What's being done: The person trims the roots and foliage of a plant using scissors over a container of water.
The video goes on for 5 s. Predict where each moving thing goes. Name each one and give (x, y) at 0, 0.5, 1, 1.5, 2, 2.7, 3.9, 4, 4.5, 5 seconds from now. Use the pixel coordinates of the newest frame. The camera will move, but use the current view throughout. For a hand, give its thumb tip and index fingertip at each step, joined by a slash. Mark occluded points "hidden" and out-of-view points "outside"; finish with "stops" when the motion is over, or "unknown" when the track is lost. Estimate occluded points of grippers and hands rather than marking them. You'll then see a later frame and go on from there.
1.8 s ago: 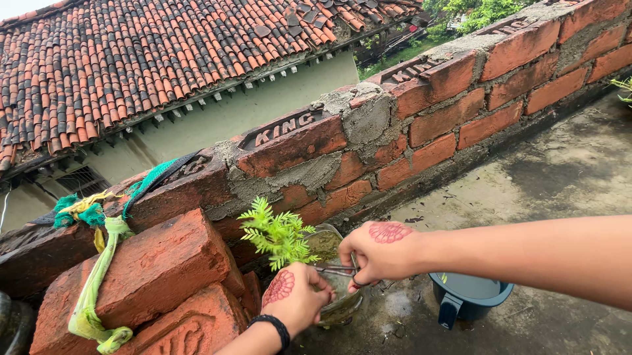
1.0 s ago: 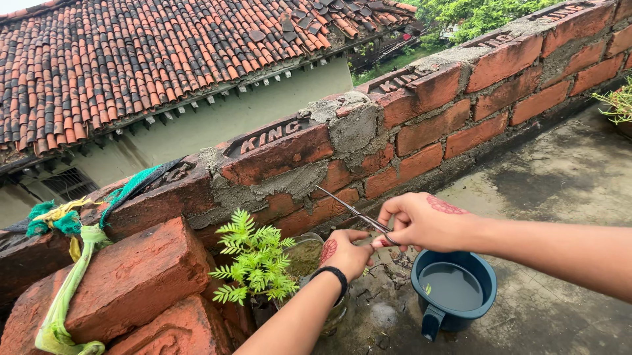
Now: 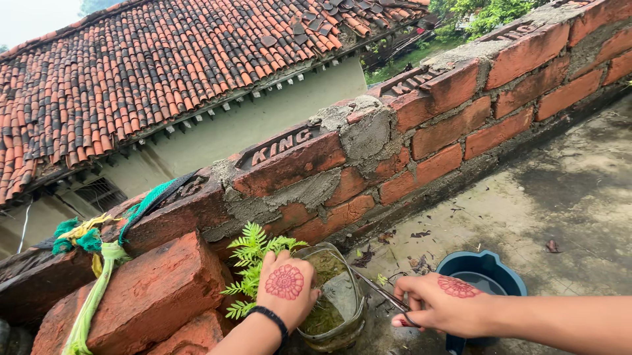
small metal scissors: (385, 294) (382, 298) (383, 296) (383, 296) (385, 296) (384, 299) (403, 270) (403, 287) (371, 262) (407, 284)
left hand: (318, 295)/(308, 288) (323, 283)/(308, 273) (317, 295)/(317, 291) (318, 288)/(318, 289) (316, 301)/(317, 293) (299, 327)/(292, 304) (387, 268)/(386, 238) (389, 253)/(362, 241) (373, 262)/(372, 246) (435, 288)/(416, 289)
right hand: (395, 325)/(405, 307) (398, 331)/(408, 315) (402, 333)/(409, 313) (404, 333)/(409, 313) (405, 334)/(411, 313) (401, 335)/(409, 316) (407, 296)/(414, 293) (401, 305)/(407, 293) (421, 276)/(418, 273) (446, 285)/(435, 292)

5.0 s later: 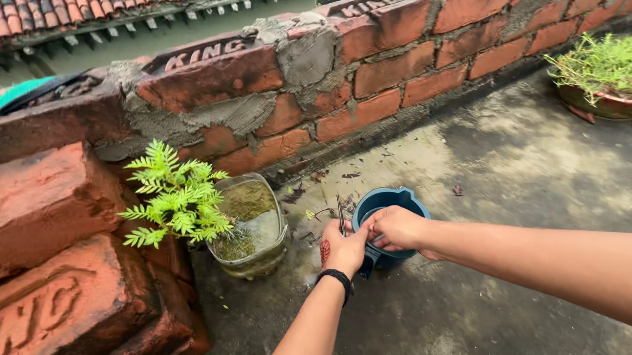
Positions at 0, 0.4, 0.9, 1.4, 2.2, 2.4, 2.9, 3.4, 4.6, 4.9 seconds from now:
small metal scissors: (342, 225) (333, 240) (288, 166) (184, 181) (183, 154) (175, 160) (175, 165) (185, 164) (164, 146) (158, 148)
left hand: (367, 228)/(350, 229) (358, 245)/(344, 250) (296, 164)/(307, 180) (189, 151)/(201, 149) (206, 161)/(203, 173) (197, 159)/(203, 170) (203, 183)/(194, 168) (210, 182)/(196, 167) (193, 144)/(187, 157) (187, 142)/(183, 157)
right hand: (377, 227)/(366, 233) (365, 240)/(358, 247) (357, 226)/(351, 224) (78, 38)/(105, 66) (163, 121)/(171, 125) (208, 174)/(210, 179) (224, 188)/(223, 180) (250, 184)/(245, 177) (287, 190)/(283, 181) (260, 194)/(260, 197)

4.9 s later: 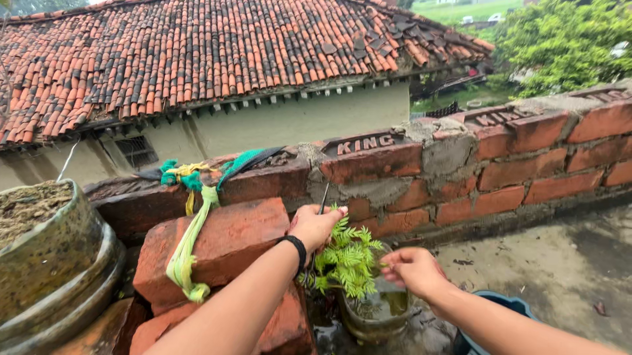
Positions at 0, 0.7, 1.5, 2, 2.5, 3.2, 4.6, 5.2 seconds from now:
small metal scissors: (321, 209) (337, 206) (341, 203) (326, 206) (357, 235) (369, 237) (402, 222) (412, 219)
cut plastic bottle planter with leafy green plant: (371, 289) (371, 289) (393, 279) (410, 273) (421, 264) (421, 262) (430, 257) (433, 259)
left hand: (344, 208)/(335, 218) (360, 210)/(348, 219) (367, 203)/(357, 213) (351, 188)/(344, 190) (374, 240)/(369, 232) (384, 238)/(374, 225) (410, 223)/(400, 224) (415, 223)/(404, 227)
right hand: (386, 259)/(384, 261) (408, 258)/(404, 256) (406, 255)/(401, 256) (417, 250)/(406, 255) (418, 247)/(408, 250) (431, 246)/(418, 248) (444, 246)/(427, 245) (441, 248)/(427, 251)

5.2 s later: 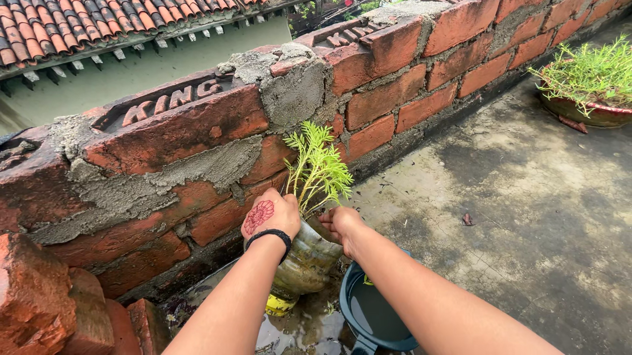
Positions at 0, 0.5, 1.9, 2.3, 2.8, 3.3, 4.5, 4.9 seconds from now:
small metal scissors: (283, 191) (287, 191) (259, 203) (211, 246) (194, 281) hidden (168, 212) (318, 210)
cut plastic bottle planter with leafy green plant: (309, 242) (312, 241) (293, 249) (266, 277) (249, 309) (246, 315) stops
left hand: (287, 196)/(278, 203) (290, 196)/(283, 205) (264, 203)/(261, 200) (221, 244)/(219, 231) (207, 272)/(205, 261) (148, 265)/(178, 278) (89, 135)/(174, 151) (274, 199)/(273, 195)
right hand: (333, 210)/(319, 218) (333, 212)/(321, 218) (317, 215)/(307, 218) (291, 224)/(287, 226) (271, 240)/(266, 238) (273, 240)/(268, 238) (161, 259)/(161, 248) (295, 215)/(298, 253)

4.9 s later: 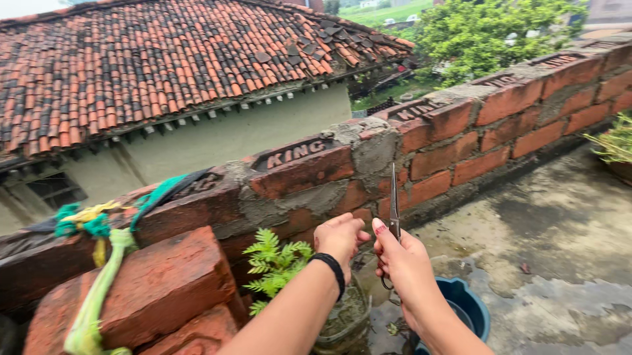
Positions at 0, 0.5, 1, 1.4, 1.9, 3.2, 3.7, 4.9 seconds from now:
small metal scissors: (394, 222) (352, 213) (344, 201) (394, 254) (375, 266) (365, 274) (377, 247) (374, 281)
left hand: (357, 217)/(351, 216) (357, 199)/(361, 203) (331, 172)/(333, 166) (374, 228)/(372, 225) (311, 318)/(296, 311) (310, 300)/(303, 297) (349, 296)/(343, 291) (321, 277)/(312, 261)
right hand: (379, 224)/(380, 250) (345, 216)/(338, 241) (378, 205)/(368, 226) (433, 279)/(409, 286) (411, 277)/(395, 248) (396, 265)/(402, 259) (418, 260)/(400, 234) (398, 304)/(414, 291)

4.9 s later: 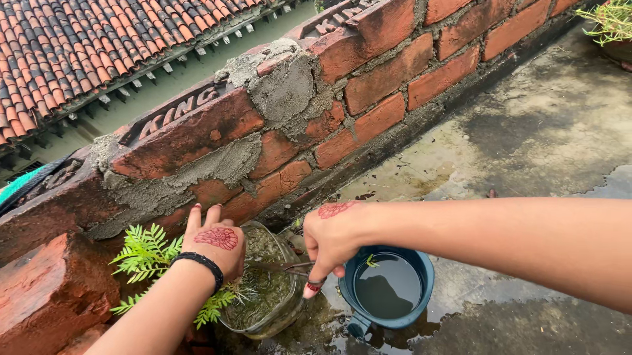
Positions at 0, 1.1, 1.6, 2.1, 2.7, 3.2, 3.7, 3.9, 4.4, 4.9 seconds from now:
small metal scissors: (284, 268) (279, 285) (289, 278) (280, 282) (273, 284) (274, 281) (316, 227) (327, 204) (329, 197) (253, 215)
left hand: (238, 264)/(230, 246) (237, 261)/(230, 249) (237, 266)/(234, 259) (233, 258)/(230, 247) (233, 260)/(229, 248) (239, 260)/(231, 248) (254, 244)/(249, 239) (283, 228)/(278, 232) (324, 238)/(321, 202) (249, 164)/(230, 191)
right hand: (312, 295)/(339, 271) (305, 316)/(334, 296) (305, 308)/(340, 289) (306, 315)/(336, 293) (301, 317)/(329, 294) (302, 307)/(316, 303) (337, 249)/(349, 250) (352, 236)/(373, 228) (356, 233)/(376, 220) (251, 258)/(277, 264)

